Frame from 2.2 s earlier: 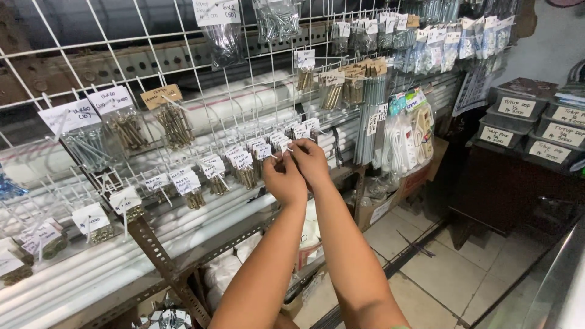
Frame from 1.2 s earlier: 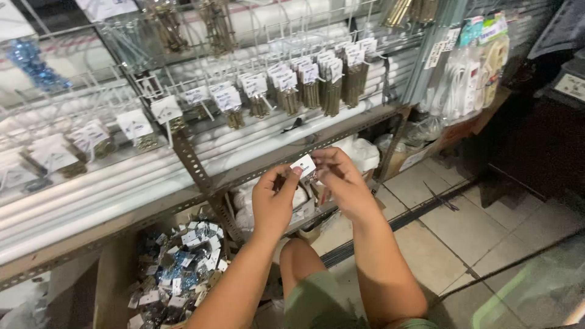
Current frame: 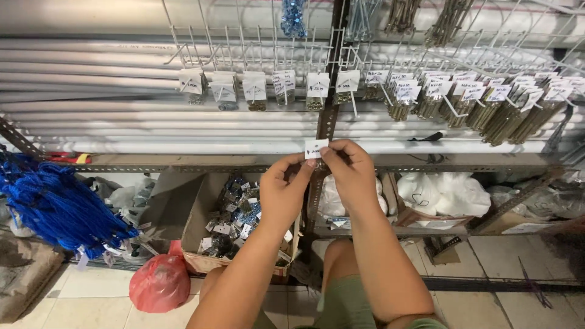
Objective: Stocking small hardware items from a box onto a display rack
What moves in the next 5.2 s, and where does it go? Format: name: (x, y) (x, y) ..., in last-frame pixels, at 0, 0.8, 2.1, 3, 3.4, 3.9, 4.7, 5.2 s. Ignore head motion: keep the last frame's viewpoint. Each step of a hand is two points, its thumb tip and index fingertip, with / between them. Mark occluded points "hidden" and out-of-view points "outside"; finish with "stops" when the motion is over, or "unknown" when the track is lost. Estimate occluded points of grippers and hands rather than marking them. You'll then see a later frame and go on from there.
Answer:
small packet of nuts with white label: (316, 153) (318, 92) hidden hidden hidden hidden hidden hidden
left hand: (312, 161)/(309, 159) (313, 98)/(316, 109) (185, 214)/(193, 224) (187, 209)/(193, 221) (189, 210)/(194, 222) (222, 217)/(225, 222) (163, 218)/(171, 225) (167, 217)/(173, 226)
right hand: (324, 148)/(327, 148) (325, 97)/(327, 107) (260, 241)/(247, 229) (255, 241)/(247, 239) (251, 233)/(251, 232) (261, 223)/(262, 222) (264, 238)/(256, 235) (284, 238)/(283, 237)

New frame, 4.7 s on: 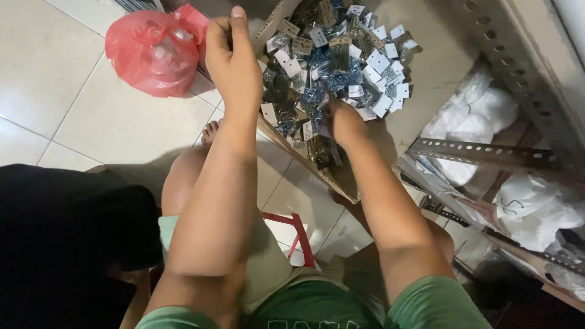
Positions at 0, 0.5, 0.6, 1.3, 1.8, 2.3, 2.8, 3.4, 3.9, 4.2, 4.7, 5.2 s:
packet of medium bolts with white label: hidden hidden hidden (332, 113) (336, 121) (339, 108) (340, 107) (372, 182) (471, 294) outside outside outside
left hand: (237, 14)/(242, 38) (244, 17)/(246, 43) (244, 16)/(247, 44) (266, 25)/(261, 48) (335, 104)/(323, 103) (336, 107)/(333, 101) (342, 106)/(336, 101) (369, 187)/(358, 181) (466, 294)/(472, 279) outside outside outside
right hand: (333, 125)/(325, 110) (354, 140)/(349, 132) (362, 148)/(353, 144) (332, 116)/(334, 123) (340, 135)/(340, 131) (338, 133)/(351, 120) (341, 128)/(344, 123) (372, 187)/(387, 170) (483, 299)/(478, 293) outside outside outside

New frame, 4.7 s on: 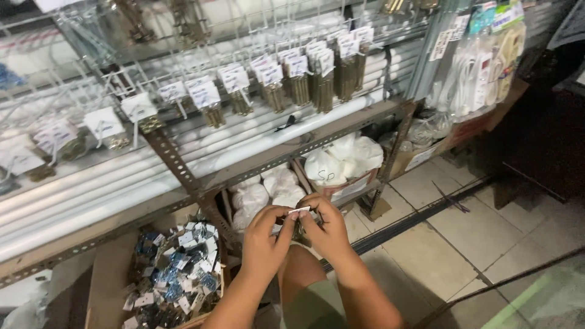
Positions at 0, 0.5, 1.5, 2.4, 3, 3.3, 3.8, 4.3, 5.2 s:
packet of medium bolts with white label: (299, 217) (322, 202) (282, 210) (266, 218) (262, 221) (242, 260) (234, 282) (227, 302) outside
left hand: (292, 217)/(292, 213) (316, 199)/(316, 197) (281, 222)/(273, 217) (272, 226)/(268, 219) (269, 229)/(265, 233) (248, 265)/(244, 254) unknown
right hand: (304, 210)/(301, 214) (325, 196)/(323, 200) (290, 230)/(295, 218) (277, 229)/(282, 221) (272, 232)/(277, 222) (298, 199)/(299, 195) (297, 198)/(299, 192) (312, 193)/(312, 186) (263, 256)/(265, 249)

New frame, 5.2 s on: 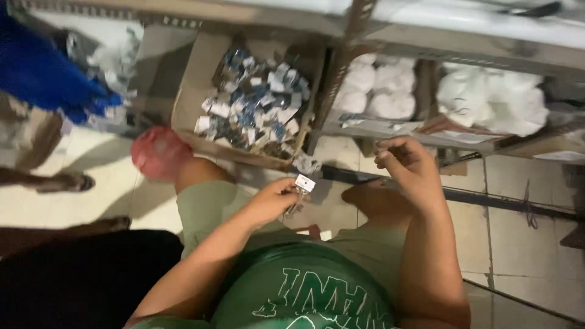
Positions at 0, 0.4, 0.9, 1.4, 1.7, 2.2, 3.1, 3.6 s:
packet of medium bolts with white label: (301, 192) (225, 119) (217, 103) (219, 103) (218, 104) (234, 108) (253, 115) (237, 117)
packet of brass bolts with white label: hidden hidden hidden hidden (271, 114) (262, 116) (268, 123) (311, 131)
left hand: (299, 197)/(305, 186) (228, 120)/(231, 119) (216, 102)/(213, 100) (218, 104)/(217, 103) (218, 105)/(218, 104) (233, 109)/(234, 109) (254, 111)/(255, 114) (234, 103)/(238, 107)
right hand: (383, 153)/(386, 147) (290, 148)/(293, 142) (282, 129)/(276, 122) (282, 132)/(277, 126) (271, 116)/(275, 111) (265, 116)/(263, 114) (262, 126)/(267, 124) (305, 126)/(304, 127)

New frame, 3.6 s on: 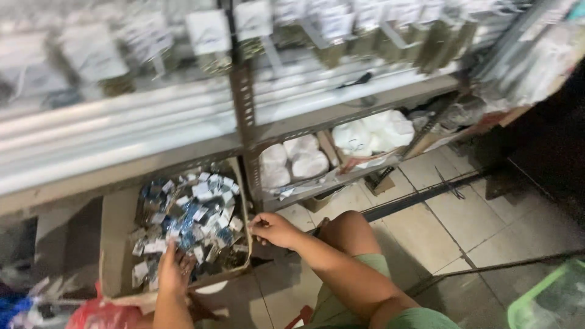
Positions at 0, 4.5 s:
packet of brass bolts with white label: (256, 230) (504, 18)
right hand: (249, 229)/(248, 230) (537, 13)/outside

